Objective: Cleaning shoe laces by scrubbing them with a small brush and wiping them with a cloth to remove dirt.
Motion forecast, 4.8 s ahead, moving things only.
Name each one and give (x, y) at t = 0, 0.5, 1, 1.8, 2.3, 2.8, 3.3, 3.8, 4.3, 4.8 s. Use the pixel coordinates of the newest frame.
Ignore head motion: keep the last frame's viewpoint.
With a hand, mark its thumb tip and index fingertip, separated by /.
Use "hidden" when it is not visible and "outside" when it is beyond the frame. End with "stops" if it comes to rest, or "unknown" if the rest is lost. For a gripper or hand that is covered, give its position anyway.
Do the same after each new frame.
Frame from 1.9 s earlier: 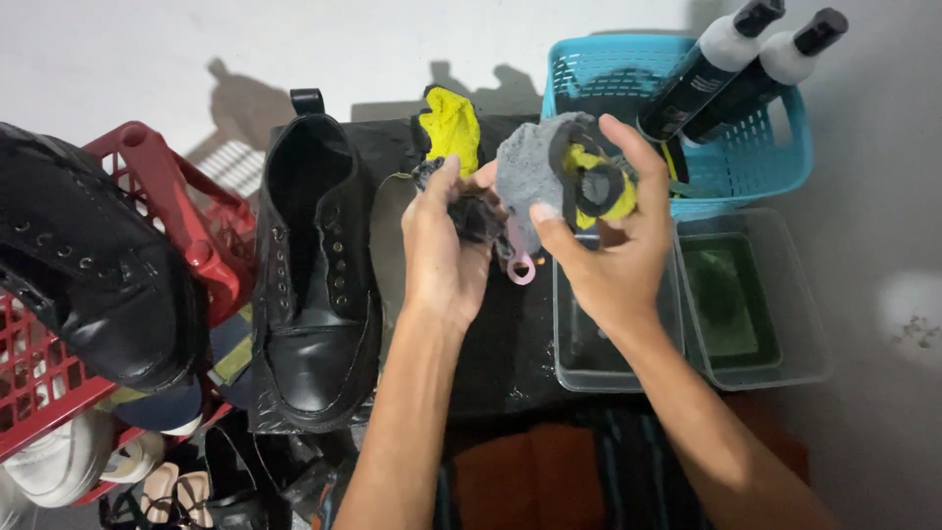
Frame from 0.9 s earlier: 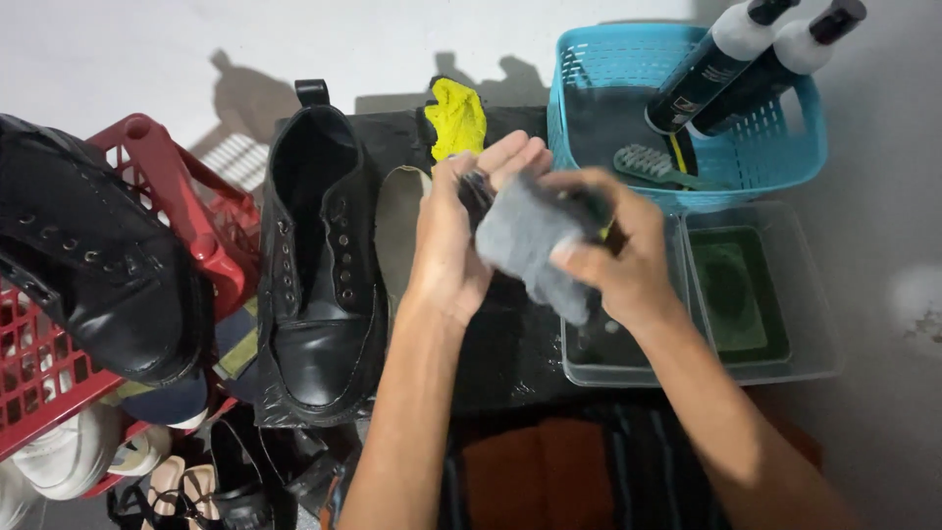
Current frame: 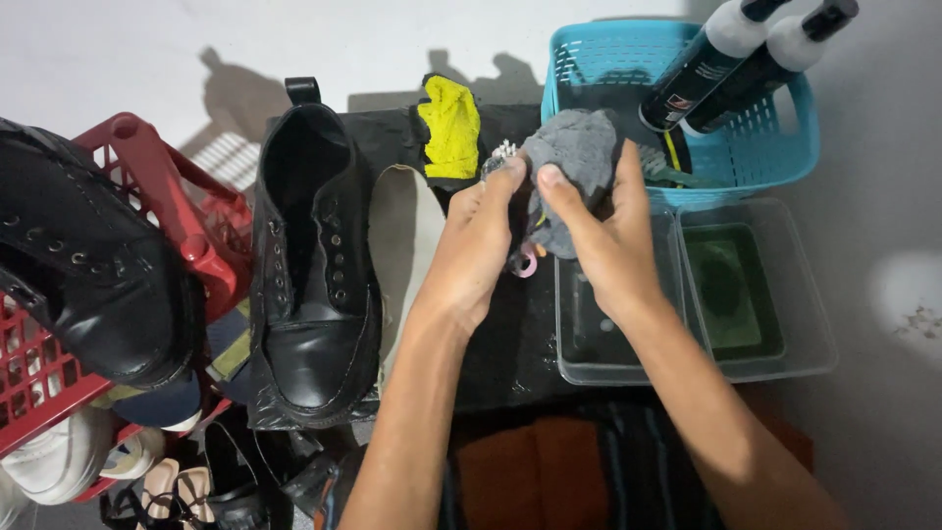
gray and yellow cloth: (571, 169) (525, 222) (546, 200) (563, 180) (539, 183) (572, 182) (579, 181) (540, 190) (523, 188) (521, 233)
bunch of black shoelaces: (517, 221) (484, 249) (485, 218) (506, 217) (488, 206) (496, 228) (514, 216) (495, 220) (469, 225) (476, 256)
left hand: (522, 165)/(555, 188) (478, 176)/(504, 178) (496, 167)/(520, 181) (504, 168)/(523, 203) (475, 170)/(466, 216) (486, 181)/(523, 184) (517, 156)/(543, 173) (495, 170)/(521, 175) (464, 171)/(484, 184) (484, 164)/(508, 178)
right hand: (539, 171)/(588, 121) (503, 240)/(491, 176) (574, 163)/(568, 117) (584, 195)/(607, 138) (498, 245)/(543, 144) (543, 217)/(597, 163) (550, 211)/(612, 166) (485, 253)/(538, 141) (514, 219)/(518, 148) (509, 264)/(495, 218)

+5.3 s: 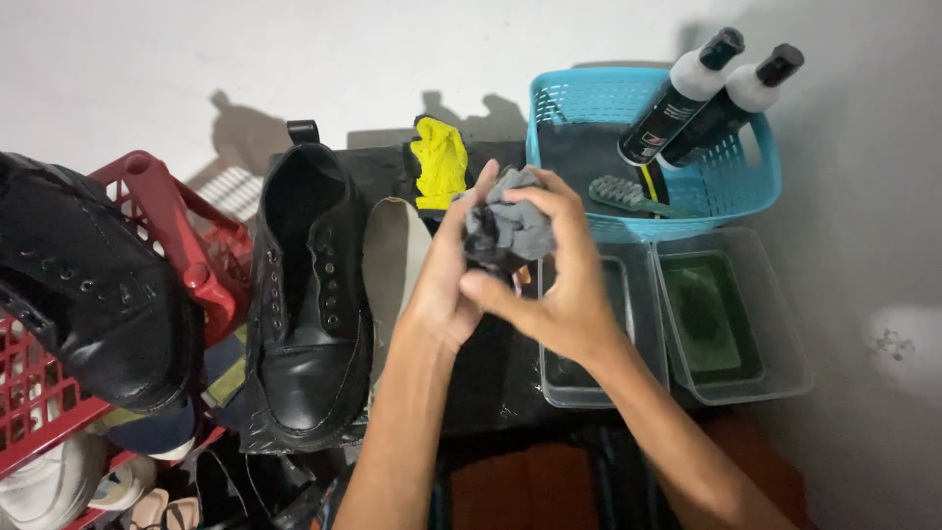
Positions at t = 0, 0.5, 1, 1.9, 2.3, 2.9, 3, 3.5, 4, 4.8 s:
gray and yellow cloth: (518, 216) (511, 251) (529, 223) (531, 222) (552, 225) (531, 235) (519, 246) (545, 221) (531, 205) (617, 186)
bunch of black shoelaces: (484, 244) (468, 243) (490, 242) (495, 228) (503, 243) (477, 222) (450, 211) (444, 227) (444, 229) (490, 239)
left hand: (474, 189)/(492, 166) (451, 183)/(465, 155) (490, 184)/(512, 159) (492, 173)/(514, 146) (506, 171)/(472, 155) (452, 165)/(463, 122) (414, 157)/(425, 113) (425, 200)/(462, 211) (485, 205)/(489, 183) (516, 236)/(513, 206)
right hand: (465, 279)/(512, 191) (482, 281)/(477, 251) (507, 255)/(535, 168) (499, 247)/(533, 167) (499, 247)/(536, 180) (502, 278)/(513, 210) (490, 276)/(503, 221) (532, 230)/(562, 188) (527, 209)/(559, 180) (587, 170)/(634, 145)

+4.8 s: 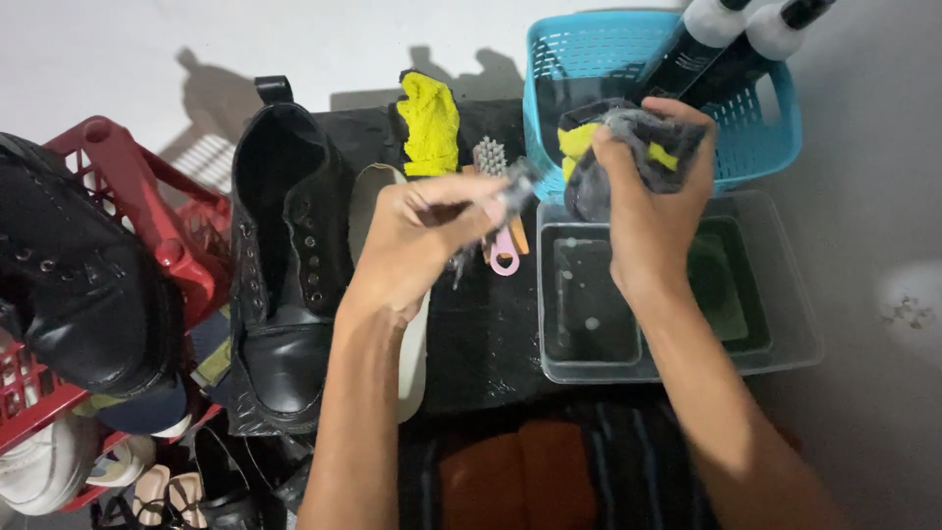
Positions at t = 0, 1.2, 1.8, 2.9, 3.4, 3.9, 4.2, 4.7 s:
gray and yellow cloth: (626, 152) (477, 182) (515, 196) (497, 226) (540, 184) (528, 176) (543, 167) (534, 169)
bunch of black shoelaces: (483, 215) (428, 186) (464, 204) (411, 195) (431, 197) (463, 231) (470, 243) (465, 207)
left hand: (512, 212)/(509, 177) (414, 149)/(465, 155) (462, 150)/(520, 147) (357, 133)/(373, 122) (431, 175)/(445, 163) (472, 168)/(495, 189) (500, 194)/(511, 181) (491, 173)/(477, 148)
right hand: (593, 134)/(647, 103) (493, 210)/(508, 167) (476, 236)/(526, 156) (466, 262)/(476, 184) (512, 197)/(540, 145) (498, 191)/(530, 139) (519, 177)/(554, 128) (528, 170)/(560, 116)

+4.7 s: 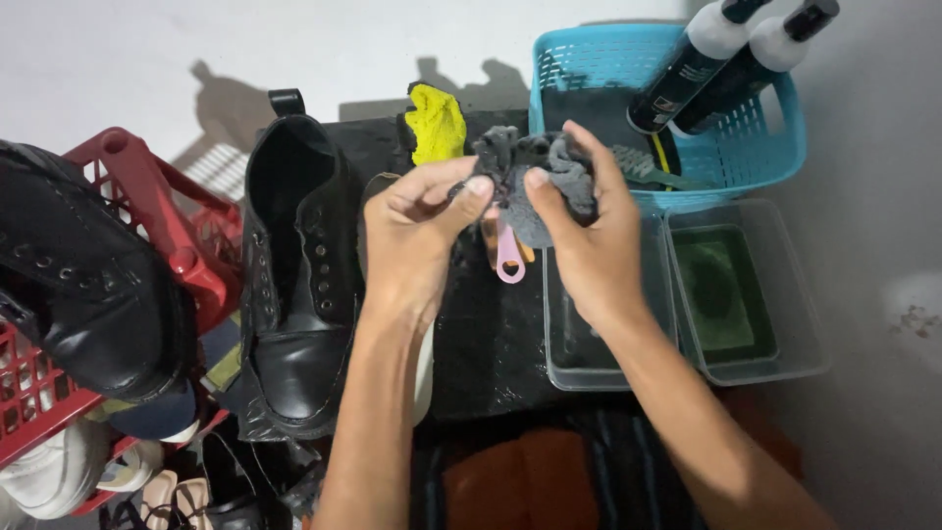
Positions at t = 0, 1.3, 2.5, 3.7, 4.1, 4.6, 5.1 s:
gray and yellow cloth: (539, 177) (542, 226) (547, 185) (511, 216) (504, 230) (485, 241) (502, 227)
bunch of black shoelaces: (471, 213) (462, 222) (468, 231) (455, 217) (402, 212) stops
left hand: (497, 180)/(483, 156) (524, 224)/(520, 192) (462, 171)/(517, 160) (418, 164)/(475, 129) (328, 153)/(387, 147) (328, 151)/(389, 137) (364, 144)/(386, 139)
right hand: (533, 178)/(565, 125) (546, 161)/(522, 171) (512, 214)/(563, 124) (464, 255)/(500, 156) (477, 225)/(483, 173) (470, 232)/(465, 208) (493, 214)/(475, 176)

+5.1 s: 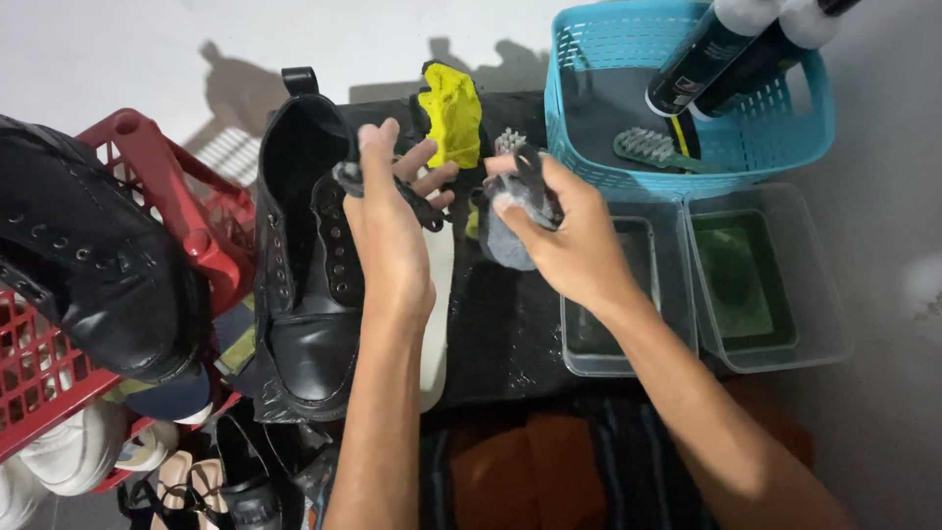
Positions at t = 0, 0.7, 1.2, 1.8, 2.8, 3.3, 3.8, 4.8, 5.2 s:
gray and yellow cloth: (514, 213) (524, 183) (516, 186) (549, 173) (542, 175) (523, 217) (527, 232) (534, 244) (516, 258)
bunch of black shoelaces: (406, 197) (439, 194) (459, 174) (495, 183) (478, 192) (484, 180) (497, 179) (506, 205) (458, 180)
left hand: (372, 125)/(394, 122) (429, 150)/(466, 147) (410, 134)/(505, 131) (476, 165)/(514, 193) (509, 183)/(508, 176) (476, 207)/(501, 190) (465, 225)/(500, 221) (473, 229)/(516, 222) (453, 210)/(463, 202)
right hand: (504, 199)/(486, 161) (545, 154)/(534, 124) (461, 209)/(518, 124) (513, 173)/(544, 122) (514, 158)/(531, 119) (472, 205)/(479, 180) (482, 188)/(495, 173) (503, 174)/(506, 199) (474, 243)/(477, 225)

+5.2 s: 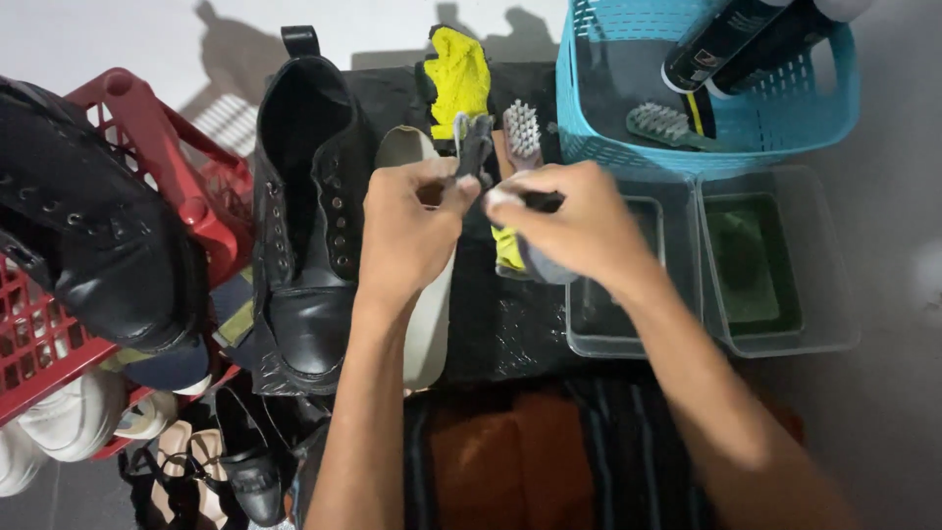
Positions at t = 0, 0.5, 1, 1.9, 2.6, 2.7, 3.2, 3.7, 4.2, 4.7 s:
gray and yellow cloth: (530, 238) (543, 215) (552, 154) (504, 199) (571, 174) (562, 168) (566, 160) (573, 174) (611, 159) (579, 158)
bunch of black shoelaces: (471, 155) (470, 155) (443, 174) (430, 146) (456, 164) (468, 164) (482, 161) (501, 180) (510, 184) (458, 130)
left hand: (464, 187)/(475, 179) (467, 183)/(481, 183) (436, 132)/(455, 152) (450, 129)/(480, 127) (449, 132)/(472, 136) (464, 134)/(487, 146) (498, 137)/(517, 154) (511, 122)/(543, 150) (489, 135)/(535, 154) (479, 136)/(478, 132)
right hand: (486, 222)/(489, 203) (515, 189)/(517, 164) (529, 161)/(566, 91) (477, 212)/(484, 150) (540, 143)/(571, 104) (530, 153)/(567, 101) (529, 155)/(577, 105) (546, 164)/(561, 116) (617, 112)/(630, 93) (606, 165)/(589, 91)

